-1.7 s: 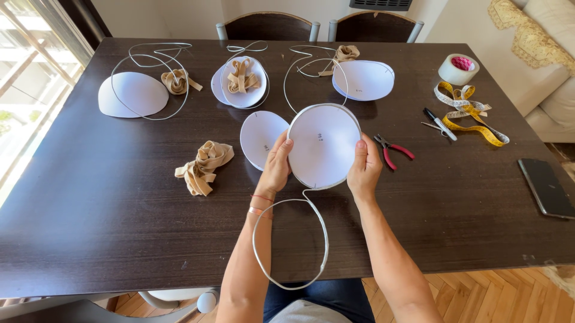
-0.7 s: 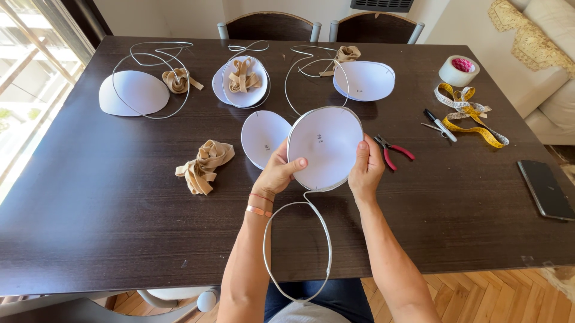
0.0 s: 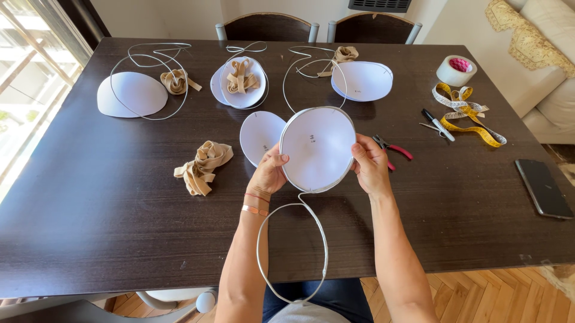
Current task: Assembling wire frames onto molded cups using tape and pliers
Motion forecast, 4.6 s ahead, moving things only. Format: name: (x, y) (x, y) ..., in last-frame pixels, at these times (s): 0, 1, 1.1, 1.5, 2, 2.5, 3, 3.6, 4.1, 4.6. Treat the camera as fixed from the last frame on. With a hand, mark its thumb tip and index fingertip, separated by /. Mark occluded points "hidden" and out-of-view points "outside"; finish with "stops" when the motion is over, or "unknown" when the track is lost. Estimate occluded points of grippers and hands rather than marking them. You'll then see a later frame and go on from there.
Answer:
white molded cup: (318, 150) (317, 147) (317, 147) (318, 144) (319, 142) (319, 143) (321, 145) (327, 138) (324, 141) (335, 178)
double-loop wire frame: (300, 196) (302, 193) (301, 192) (303, 190) (301, 187) (301, 188) (300, 189) (299, 180) (298, 180) (297, 193)
left hand: (289, 155)/(297, 134) (288, 155)/(297, 137) (288, 155)/(296, 138) (289, 152)/(296, 135) (290, 147)/(292, 130) (290, 147)/(294, 132) (291, 146)/(296, 130) (297, 143)/(297, 127) (294, 137)/(297, 132) (312, 155)/(319, 159)
right hand: (355, 145)/(353, 136) (353, 144)/(353, 133) (353, 143)/(352, 132) (354, 140)/(348, 135) (357, 139)/(352, 134) (356, 142)/(351, 135) (360, 144)/(356, 133) (364, 144)/(361, 135) (361, 144)/(360, 139) (324, 142)/(333, 141)

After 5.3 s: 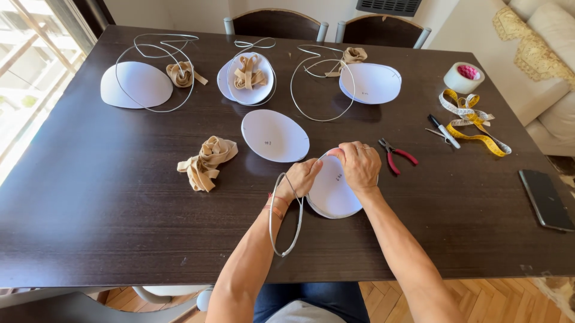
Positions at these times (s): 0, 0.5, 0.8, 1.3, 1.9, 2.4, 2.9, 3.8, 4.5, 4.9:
white molded cup: (335, 186) (339, 182) (340, 170) (318, 132) (306, 161) (292, 168) stops
double-loop wire frame: (303, 197) (304, 197) (302, 190) (310, 181) (359, 160) (346, 146) (349, 146) (354, 156) (362, 155) (365, 154)
left hand: (321, 162)/(322, 168) (321, 163)/(317, 174) (312, 157)/(313, 164) (284, 146)/(283, 134) (324, 150)/(323, 129) (311, 149)/(303, 155) (315, 155)/(307, 161) (325, 158)/(312, 169) (331, 165)/(321, 159) (320, 152)/(325, 158)
right hand: (330, 151)/(342, 148) (330, 154)/(341, 141) (350, 153)/(368, 134) (329, 162)/(325, 158) (335, 145)/(328, 136) (329, 149)/(346, 134) (332, 153)/(338, 140) (329, 158)/(345, 166) (336, 161)/(346, 158) (349, 150)/(343, 152)

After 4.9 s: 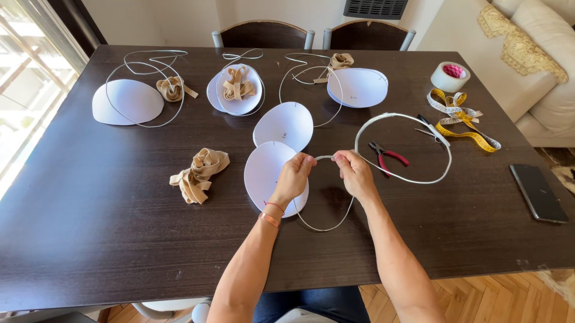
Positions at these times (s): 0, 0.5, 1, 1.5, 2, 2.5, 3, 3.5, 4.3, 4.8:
white molded cup: (273, 178) (273, 178) (273, 178) (273, 178) (273, 178) (273, 178) (273, 178) (273, 178) (281, 125) (280, 127)
double-loop wire frame: (354, 157) (352, 157) (285, 134) (302, 152) (306, 152) (306, 149) (314, 143) (316, 131) (337, 117) (321, 122)
left hand: (309, 158)/(315, 164) (319, 159)/(323, 171) (274, 153)/(284, 157) (232, 137)/(237, 125) (238, 129)/(239, 129) (238, 128)/(242, 129) (248, 132)/(254, 130) (264, 109)/(270, 122) (257, 129)/(249, 133) (260, 137)/(241, 122)
right hand: (337, 154)/(332, 156) (335, 160)/(331, 159) (348, 151)/(343, 149) (375, 138)/(364, 140) (382, 132)/(376, 133) (383, 131)/(375, 130) (399, 132)/(387, 127) (399, 134)/(386, 127) (427, 138)/(415, 129) (406, 139)/(395, 130)

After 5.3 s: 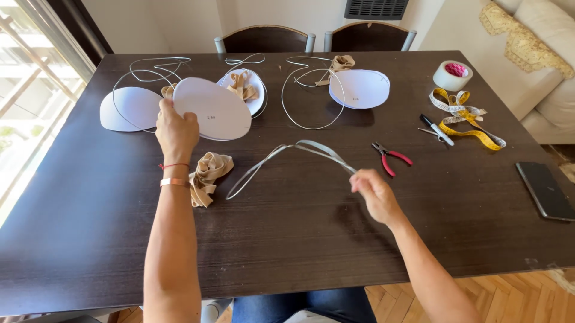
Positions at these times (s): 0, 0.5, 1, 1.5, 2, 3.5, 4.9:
white molded cup: (212, 109) (252, 141) (255, 200) (203, 222) (181, 177) stops
white molded cup: (213, 113) (260, 143) (252, 192) (203, 213) (180, 170) stops
double-loop wire frame: (293, 146) (272, 174) (255, 188) (202, 214) (178, 180) stops
double-loop wire frame: (313, 88) (313, 88) (313, 88) (313, 88) (313, 88) (306, 87) (322, 156)
bundle of beige fabric strips: (207, 177) (207, 177) (207, 177) (179, 173) (137, 157) stops
left hand: (185, 116)/(173, 104) (227, 141)/(219, 126) (241, 213)/(241, 215) (233, 275)/(237, 228) (206, 208)/(213, 177) (295, 165)/(286, 137) (258, 116)/(263, 128)
right hand: (359, 181)/(353, 185) (329, 224)/(328, 226) (310, 226)/(309, 229) (264, 247)/(258, 252) (242, 210)/(236, 200) (320, 116)/(323, 114) (328, 164)/(332, 141)

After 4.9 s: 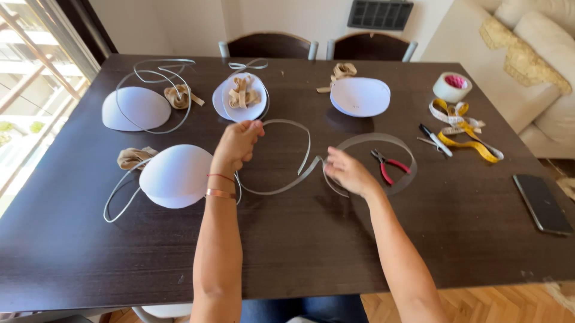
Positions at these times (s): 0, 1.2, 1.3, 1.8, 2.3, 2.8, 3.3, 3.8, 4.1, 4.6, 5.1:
double-loop wire frame: (319, 161) (325, 171) (326, 171) (325, 170) (326, 170) (325, 169) (323, 168) (320, 168) (329, 159) (337, 157) (338, 157)
left hand: (258, 120)/(262, 132) (316, 184)/(319, 187) (316, 185)/(318, 189) (319, 183)/(317, 190) (318, 185)/(317, 191) (317, 182)/(318, 179) (306, 166)/(302, 157) (286, 150)/(281, 152) (287, 151)/(286, 155) (308, 167)/(298, 169) (312, 169)/(300, 173)
right hand: (325, 170)/(330, 147) (325, 172)/(329, 186) (325, 171)/(331, 186) (321, 172)/(322, 176) (322, 175)/(323, 178) (323, 170)/(323, 175) (321, 173)/(323, 176) (322, 170)/(326, 161) (311, 158)/(319, 145) (307, 158)/(312, 158) (310, 157)/(310, 158)

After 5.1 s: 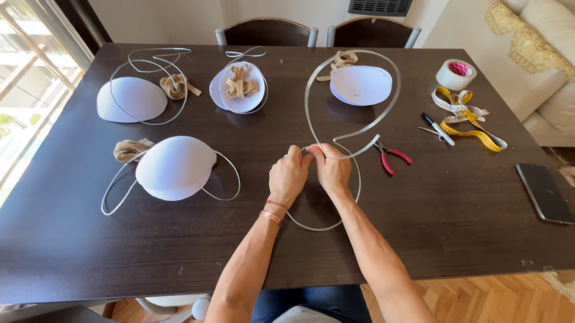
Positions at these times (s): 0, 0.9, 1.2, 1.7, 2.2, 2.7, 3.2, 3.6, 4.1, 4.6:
double-loop wire frame: (337, 145) (349, 161) (358, 163) (357, 158) (357, 167) (358, 168) (346, 164) (343, 162) (324, 148) (322, 148)
left hand: (311, 158)/(299, 162) (298, 167)/(298, 150) (304, 169)/(291, 165) (299, 170)/(288, 164) (297, 174)/(287, 168) (300, 176)/(289, 168) (284, 165)/(269, 163) (283, 159)/(265, 164) (270, 152)/(252, 160) (271, 152)/(253, 161)
right hand: (308, 146)/(309, 147) (307, 153)/(310, 153) (321, 143)/(329, 150) (318, 146)/(327, 142) (306, 150)/(310, 148) (307, 150)/(312, 146) (319, 158)/(311, 140) (315, 159)/(311, 140) (318, 172)/(308, 151) (321, 163)/(314, 147)

